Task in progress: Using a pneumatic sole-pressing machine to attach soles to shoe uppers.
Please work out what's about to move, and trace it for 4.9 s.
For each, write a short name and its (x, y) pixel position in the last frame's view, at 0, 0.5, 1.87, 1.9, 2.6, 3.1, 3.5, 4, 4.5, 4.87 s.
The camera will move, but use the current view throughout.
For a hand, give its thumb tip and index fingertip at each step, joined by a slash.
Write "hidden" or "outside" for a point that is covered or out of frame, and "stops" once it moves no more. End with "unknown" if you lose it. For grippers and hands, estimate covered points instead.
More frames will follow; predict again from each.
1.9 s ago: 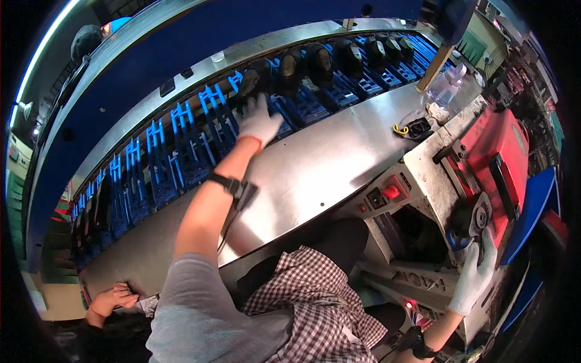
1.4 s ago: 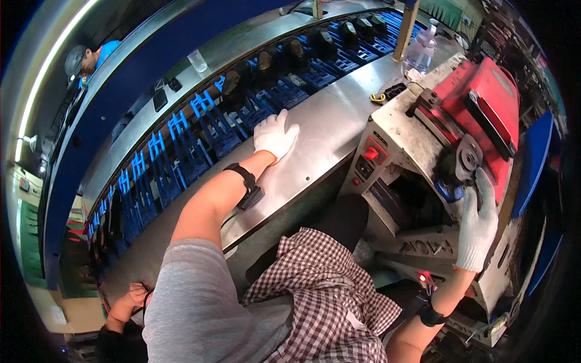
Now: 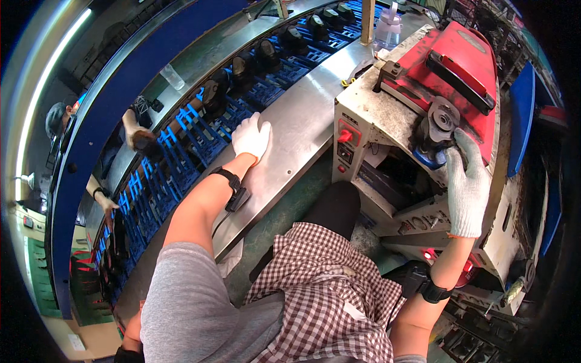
red press lid with black handle: (551, 115) (551, 115) (551, 115) (551, 115) hidden hidden hidden (545, 194) (546, 183) (546, 183)
locking lever with tape-wrapped handle: (515, 289) (515, 289) (515, 289) (515, 289) (515, 289) (515, 289) (524, 289) (518, 297) (525, 304) (525, 304)
black shoe on green last: (147, 145) (147, 145) (274, 94) (298, 91) (550, 194) (542, 204) (548, 233) hidden hidden hidden
left hand: (267, 123)/(257, 114) (216, 124)/(197, 122) (216, 122)/(261, 82) (243, 126)/(295, 78) unknown
right hand: (452, 151)/(459, 133) (457, 153)/(461, 134) (427, 178)/(456, 140) (422, 195)/(458, 142) (544, 194)/(554, 182) (532, 205)/(544, 192) (509, 284)/(525, 267) (506, 307)/(516, 297) (540, 243)/(549, 236) (537, 242)/(549, 235)

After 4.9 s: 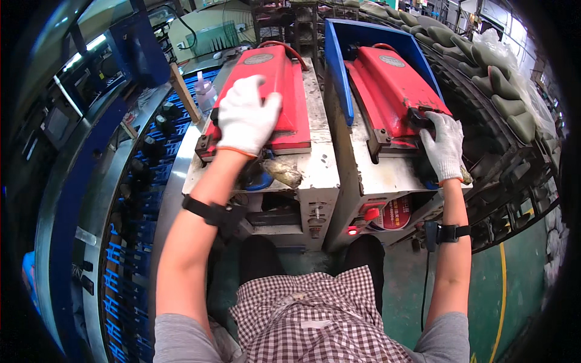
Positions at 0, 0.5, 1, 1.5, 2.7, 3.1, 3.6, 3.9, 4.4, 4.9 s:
left hand: (273, 95)/(258, 80) (278, 121)/(262, 115) (274, 112)/(261, 112) (273, 112)/(259, 114) (269, 115)/(265, 109) (270, 115)/(262, 112) stops

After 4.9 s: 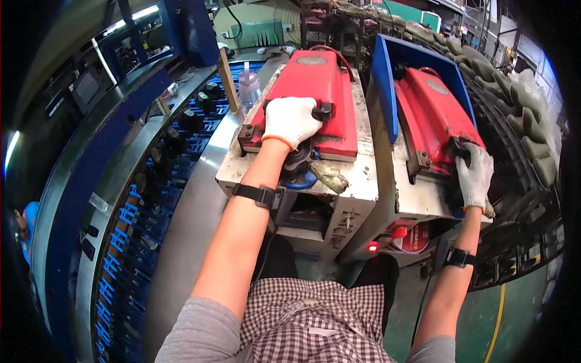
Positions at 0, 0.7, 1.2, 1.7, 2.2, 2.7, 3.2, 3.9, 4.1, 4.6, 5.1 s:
red press lid with black handle: (309, 88) (309, 88) (309, 88) (306, 89) (310, 92) (314, 92) (316, 37) (289, 36) stops
locking lever with tape-wrapped handle: (324, 172) (324, 172) (324, 172) (324, 172) (273, 183) (269, 178) stops
black shoe on green last: hidden hidden hidden hidden hidden hidden (310, 104) (262, 118) (209, 166) (139, 193) (144, 205)
left hand: (319, 118)/(310, 113) (317, 121)/(311, 114) (319, 120)/(311, 114) (323, 125)/(308, 116) (320, 126)/(316, 111) (312, 79)/(313, 60) (285, 53)/(276, 13) (223, 141)/(245, 131) (164, 175)/(191, 154) (143, 193)/(136, 196) (110, 246)/(107, 261)
right hand: (462, 160)/(468, 147) (461, 160)/(467, 146) (461, 160)/(467, 146) (413, 161)/(416, 147) (260, 204)/(263, 174) (299, 170)/(285, 162) (295, 123)/(297, 94) (278, 107)/(271, 93) (223, 167)/(225, 126) (400, 126)/(395, 111) (372, 144)/(365, 132)

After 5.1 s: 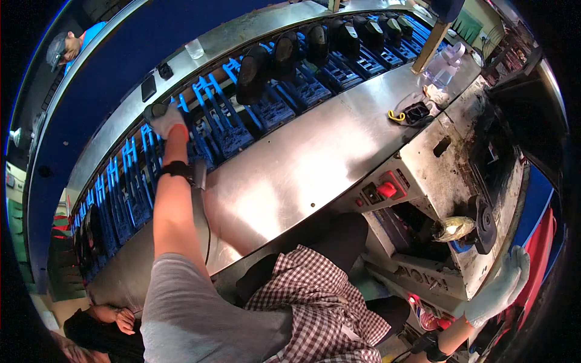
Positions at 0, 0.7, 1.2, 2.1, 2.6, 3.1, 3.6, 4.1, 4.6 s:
red press lid with black handle: (540, 113) (540, 113) (540, 113) (544, 129) (522, 174) (514, 151) (515, 156) stops
locking lever with tape-wrapped handle: (458, 227) (458, 227) (458, 227) (458, 227) (458, 227) (464, 229) (472, 257) (477, 268) (483, 265)
black shoe on green last: (161, 118) (209, 130) (505, 169) (515, 172) hidden hidden hidden hidden hidden
left hand: (181, 98)/(166, 111) (169, 116)/(184, 112) (444, 138)/(458, 134) unknown
right hand: (509, 265)/(515, 252) (510, 249)/(512, 234) (493, 205)/(488, 164) (493, 150)/(502, 146) (443, 268)/(441, 253) (459, 240)/(445, 223) (467, 263)/(456, 240) (476, 276)/(463, 242) (481, 275)/(473, 254)

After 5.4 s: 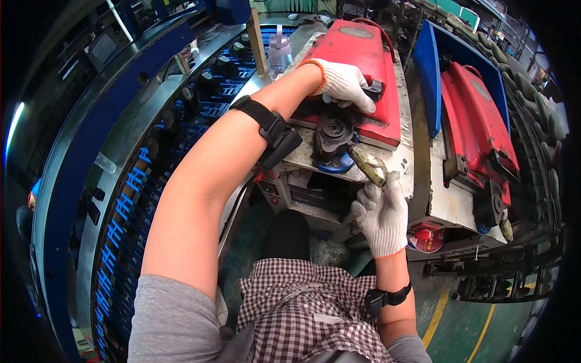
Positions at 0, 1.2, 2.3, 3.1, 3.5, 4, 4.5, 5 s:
red press lid with black handle: (478, 123) (478, 123) (517, 76) (471, 56) stops
locking lever with tape-wrapped handle: (505, 223) (487, 230) (490, 223) stops
black shoe on green last: hidden hidden (492, 168) (185, 178) (142, 167) (156, 175) hidden hidden
black shoe on green last: hidden hidden hidden (111, 235) (111, 235) (112, 234) (115, 241) (209, 179)
left hand: (374, 113)/(351, 106) (470, 177)/(485, 163) (538, 147)/(535, 85) (171, 187)/(176, 178) (145, 169)/(139, 171) (114, 218)/(116, 233) (106, 240)/(109, 235) (151, 237)/(165, 174)
right hand: (397, 173)/(373, 166) (473, 235)/(493, 220) (514, 150)/(499, 143) (400, 212)/(399, 158) (460, 195)/(459, 171) (443, 198)/(443, 177) (402, 202)/(401, 187) (354, 225)/(360, 186)

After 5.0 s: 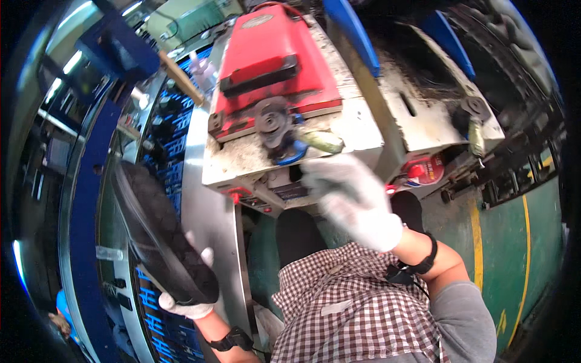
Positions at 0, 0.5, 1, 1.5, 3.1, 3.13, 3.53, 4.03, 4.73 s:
red press lid with black handle: (390, 9) (390, 9) outside outside (410, 35) stops
black shoe on green last: (163, 236) (419, 66) (418, 52) (431, 49) hidden hidden hidden hidden hidden
left hand: (166, 299)/(153, 241) (409, 121)/(333, 23) unknown
right hand: (324, 204)/(310, 165) (469, 75)/(447, 50) (405, 58)/(404, 42) (438, 63)/(433, 44) (465, 82)/(463, 63) stops

